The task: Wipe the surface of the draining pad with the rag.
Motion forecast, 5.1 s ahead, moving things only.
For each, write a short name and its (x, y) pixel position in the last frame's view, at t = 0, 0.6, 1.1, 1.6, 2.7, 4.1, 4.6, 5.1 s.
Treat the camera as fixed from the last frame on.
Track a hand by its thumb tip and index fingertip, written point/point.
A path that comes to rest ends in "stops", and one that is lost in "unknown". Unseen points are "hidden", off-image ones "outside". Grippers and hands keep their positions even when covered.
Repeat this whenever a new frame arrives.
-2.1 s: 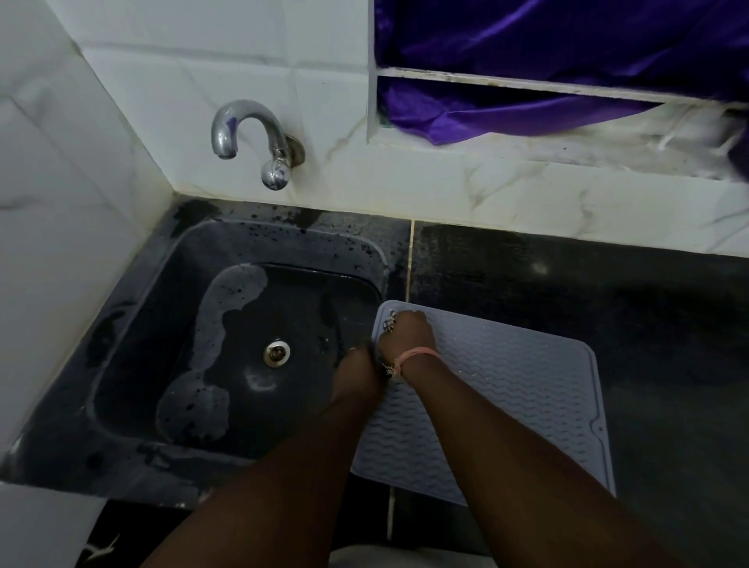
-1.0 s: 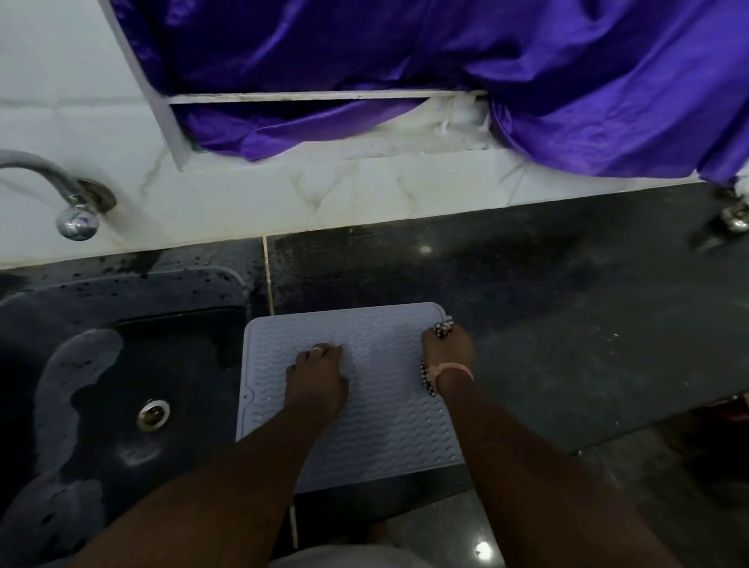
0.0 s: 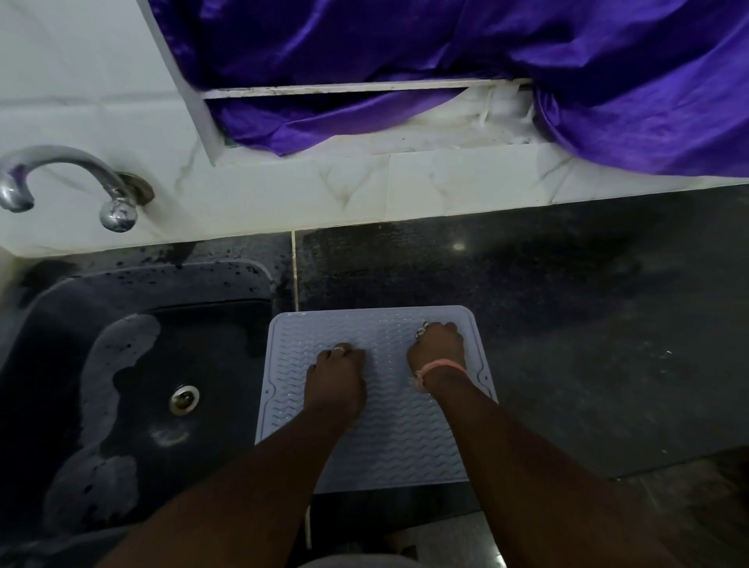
black-and-white checkered rag: (421, 333) (343, 341) (296, 342) (268, 357) (473, 359) (365, 342) (308, 344) (264, 350)
left hand: (356, 373)/(361, 346) (309, 379)/(319, 354) (265, 384)/(267, 364) (261, 375)/(269, 368) (375, 381)/(380, 348) (301, 386)/(314, 369) (257, 383)/(264, 370) (259, 385)/(259, 374)
right hand: (422, 346)/(419, 347) (343, 351)/(345, 348) (297, 352)/(299, 351) (269, 348)/(267, 357) (478, 351)/(474, 357) (368, 355)/(365, 353) (307, 356)/(309, 354) (257, 363)/(265, 365)

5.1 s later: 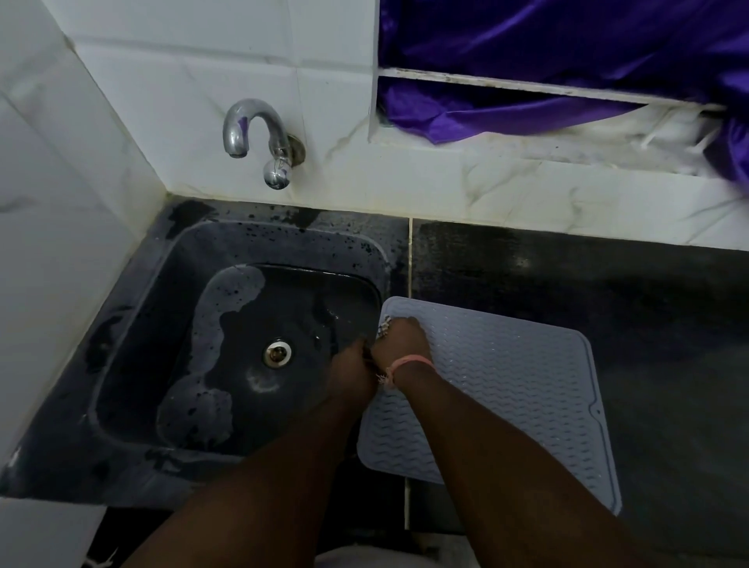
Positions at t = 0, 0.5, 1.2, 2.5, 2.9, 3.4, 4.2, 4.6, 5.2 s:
black-and-white checkered rag: (384, 329) (460, 335) (599, 387) (482, 354) (448, 351) (403, 342) (468, 350) (590, 398) (572, 375)
left hand: (377, 361)/(375, 350) (407, 343)/(413, 327) (454, 383)/(461, 361) (432, 390)/(442, 366) (382, 368)/(376, 351) (366, 371)/(380, 369) (383, 364)/(390, 344) (385, 362)/(383, 349) (388, 361)/(382, 344)
right hand: (376, 340)/(381, 343) (456, 338)/(450, 346) (598, 392)/(598, 393) (487, 368)/(485, 362) (455, 365)/(452, 356) (406, 355)/(407, 345) (463, 349)/(463, 349) (593, 392)/(592, 397) (577, 380)/(565, 390)

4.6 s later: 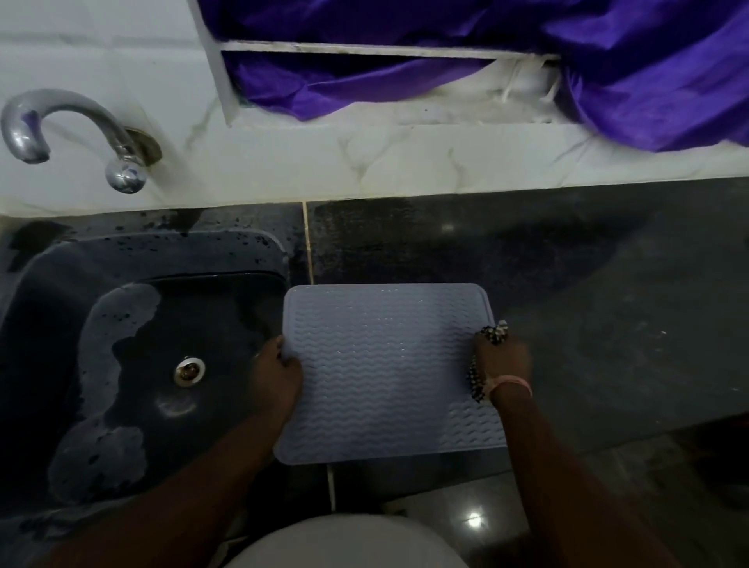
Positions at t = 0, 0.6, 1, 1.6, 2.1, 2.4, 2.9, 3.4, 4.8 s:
black-and-white checkered rag: (487, 343) (469, 326) (438, 327) (371, 329) (273, 344) (285, 339) (485, 352) (440, 332) (434, 343)
left hand: (291, 355)/(291, 342) (296, 353)/(289, 338) (296, 355)/(290, 338) (295, 353)/(286, 338) (277, 371)/(281, 352) (276, 372)/(281, 354) (298, 369)/(291, 339) (306, 376)/(285, 339) (305, 375)/(292, 335)
right hand: (487, 337)/(489, 342) (473, 330)/(466, 341) (442, 341)/(439, 340) (375, 345)/(371, 339) (280, 348)/(283, 346) (285, 349)/(282, 357) (481, 348)/(479, 357) (441, 341)/(439, 344) (441, 355)/(432, 352)

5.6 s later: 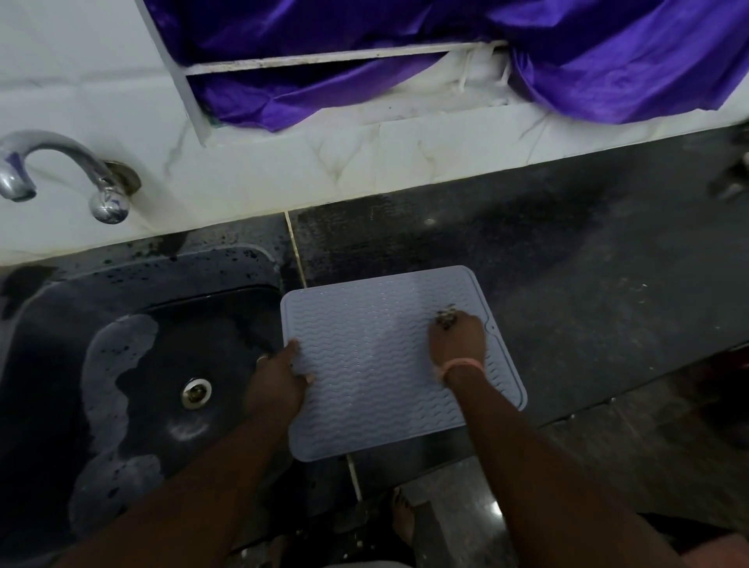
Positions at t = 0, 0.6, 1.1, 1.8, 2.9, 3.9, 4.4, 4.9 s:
black-and-white checkered rag: (446, 317) (338, 343) (451, 339) (393, 345) (350, 364) (330, 388) (439, 369) (366, 389)
left hand: (309, 373)/(294, 340) (305, 376)/(293, 344) (294, 380)/(292, 350) (294, 375)/(290, 347) (295, 375)/(294, 351) (296, 391)/(282, 358) (297, 407)/(294, 398) (295, 415)/(298, 404)
right hand: (439, 323)/(439, 330) (338, 354)/(344, 350) (446, 325)/(447, 332) (387, 368)/(402, 347) (350, 390)/(353, 368) (330, 402)/(331, 386) (440, 389)/(446, 381) (372, 406)/(369, 396)

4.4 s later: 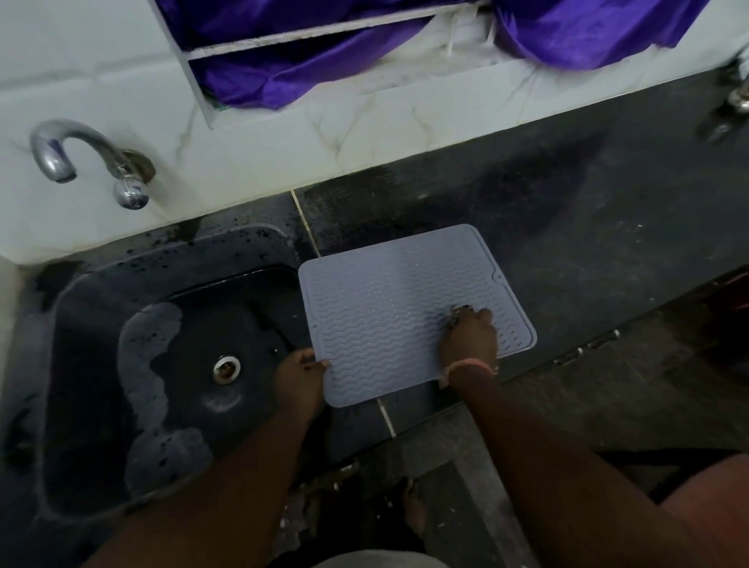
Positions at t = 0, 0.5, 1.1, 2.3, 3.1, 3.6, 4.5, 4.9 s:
black-and-white checkered rag: (454, 316) (389, 338) (321, 363) (395, 310) (435, 315) (318, 371) (360, 367) (516, 330)
left hand: (326, 362)/(322, 356) (325, 369)/(328, 359) (318, 373)/(324, 357) (313, 371)/(320, 355) (325, 372)/(326, 361) (320, 377)/(322, 360) (327, 387)/(330, 365) (334, 387)/(330, 366)
right hand: (457, 333)/(461, 327) (397, 352)/(393, 344) (324, 374)/(325, 378) (392, 331)/(404, 308) (434, 330)/(442, 321) (324, 384)/(323, 372) (362, 382)/(363, 379) (510, 337)/(514, 340)

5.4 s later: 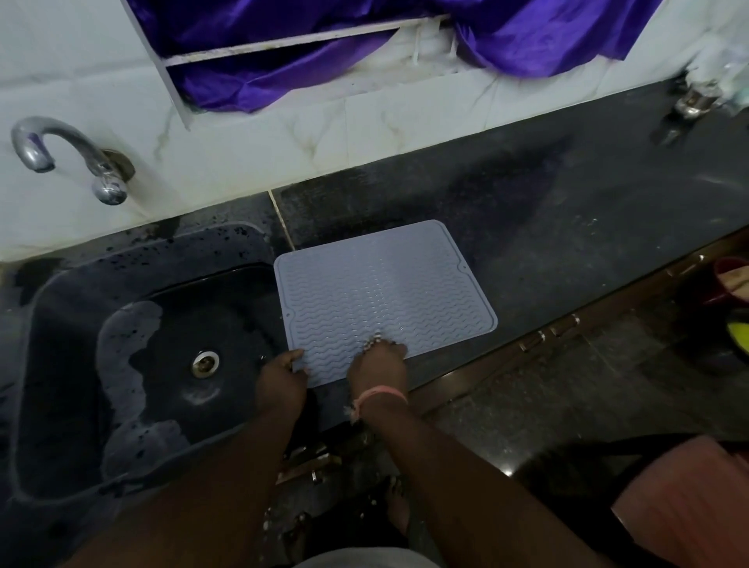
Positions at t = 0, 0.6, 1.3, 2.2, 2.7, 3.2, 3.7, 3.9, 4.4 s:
black-and-white checkered rag: (372, 344) (409, 336) (351, 330) (409, 302) (432, 312) (429, 306) (442, 317) (403, 329) (473, 304)
left hand: (308, 370)/(302, 354) (297, 383)/(284, 353) (291, 378)/(289, 356) (293, 346)/(301, 320) (325, 341)/(335, 310) (328, 341)/(336, 313) (330, 338)/(336, 312) (332, 338)/(337, 313) (326, 332)/(335, 310)
right hand: (365, 354)/(371, 354) (407, 346)/(417, 344) (345, 341)/(356, 343) (401, 307)/(408, 312) (437, 319)/(437, 324) (425, 314)/(429, 316) (444, 327)/(444, 325) (405, 340)/(402, 336) (471, 313)/(471, 311)

